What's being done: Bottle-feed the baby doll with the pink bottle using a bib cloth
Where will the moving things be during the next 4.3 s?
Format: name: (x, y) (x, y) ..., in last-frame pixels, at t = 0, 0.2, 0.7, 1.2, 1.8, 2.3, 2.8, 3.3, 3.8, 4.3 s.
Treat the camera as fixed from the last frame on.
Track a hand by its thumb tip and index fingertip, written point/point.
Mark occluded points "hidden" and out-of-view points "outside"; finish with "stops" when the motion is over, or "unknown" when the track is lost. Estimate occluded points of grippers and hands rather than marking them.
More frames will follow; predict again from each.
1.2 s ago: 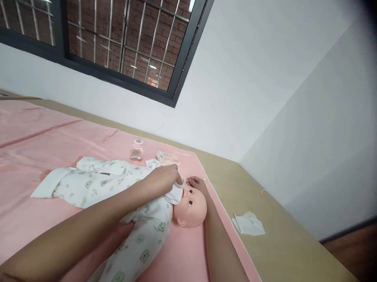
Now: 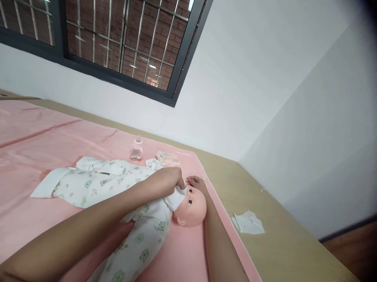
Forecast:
white folded bib cloth: (176, 198) (177, 196) (174, 187) (174, 164) (188, 170) (194, 173) (173, 153) (175, 150) (171, 155) (171, 155)
left hand: (170, 186)/(181, 194) (171, 184)/(180, 191) (169, 176)/(178, 181) (174, 178)/(176, 155) (163, 154)/(161, 144) (154, 144)/(152, 135) (145, 139)/(142, 131) (144, 139)/(142, 135) (142, 138)/(140, 132) (134, 140)/(140, 140)
right hand: (187, 179)/(188, 179) (187, 179)/(188, 179) (187, 178)/(188, 179) (193, 157)/(189, 156) (198, 167)/(191, 162) (196, 166)/(191, 166) (177, 155)/(177, 148) (179, 155)/(179, 147) (176, 158)/(175, 149) (194, 163)/(189, 163)

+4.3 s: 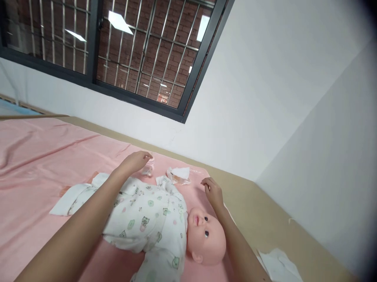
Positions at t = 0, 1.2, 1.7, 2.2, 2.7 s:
pink baby bottle: (148, 167) (148, 166) (150, 164) (174, 169) (188, 189)
clear bottle cap: hidden (213, 204) (213, 203) (217, 194) (225, 170)
left hand: (147, 159)/(152, 158) (149, 171)/(149, 159) (155, 166)/(150, 156) (181, 167)/(178, 156) (195, 199)/(193, 172)
right hand: (206, 184)/(200, 184) (211, 204)/(220, 197) (212, 205)/(220, 198) unknown

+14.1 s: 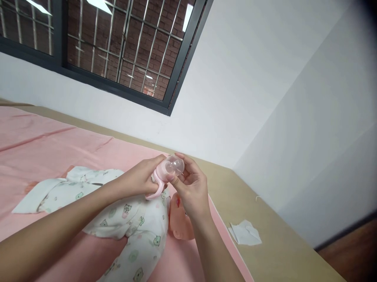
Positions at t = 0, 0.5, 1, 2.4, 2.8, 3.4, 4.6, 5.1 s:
pink baby bottle: (161, 175) (161, 176) (163, 182) (161, 182) (161, 182) (159, 178) hidden (121, 157)
clear bottle cap: (174, 165) (175, 166) (176, 171) (174, 172) (174, 171) (218, 155) (194, 188) (194, 187)
left hand: (159, 184)/(170, 174) (163, 189)/(171, 175) (169, 198)/(178, 181) (166, 200)/(177, 184) (166, 198)/(180, 182) (168, 192)/(175, 166) unknown
right hand: (165, 174)/(174, 155) (166, 178)/(173, 156) (171, 185)/(173, 161) (171, 181)/(172, 161) (171, 181)/(172, 161) (220, 159)/(220, 146) (197, 179)/(201, 177) (197, 179)/(200, 177)

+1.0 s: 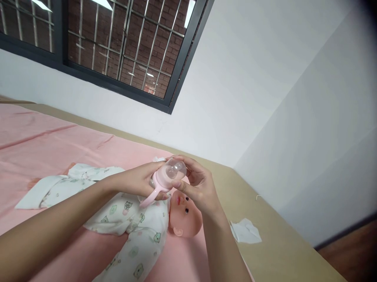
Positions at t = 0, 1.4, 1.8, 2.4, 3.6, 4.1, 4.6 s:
pink baby bottle: (163, 180) (161, 180) (161, 180) (159, 176) hidden (121, 155) (121, 154)
clear bottle cap: (176, 169) (175, 170) (174, 169) (219, 153) (194, 186) stops
left hand: (170, 196)/(178, 179) (166, 198)/(178, 182) (166, 195)/(181, 180) (169, 190)/(176, 164) unknown
right hand: (171, 182)/(173, 158) (172, 179)/(172, 159) (172, 179)/(173, 158) (221, 157)/(222, 145) (198, 177)/(201, 175) stops

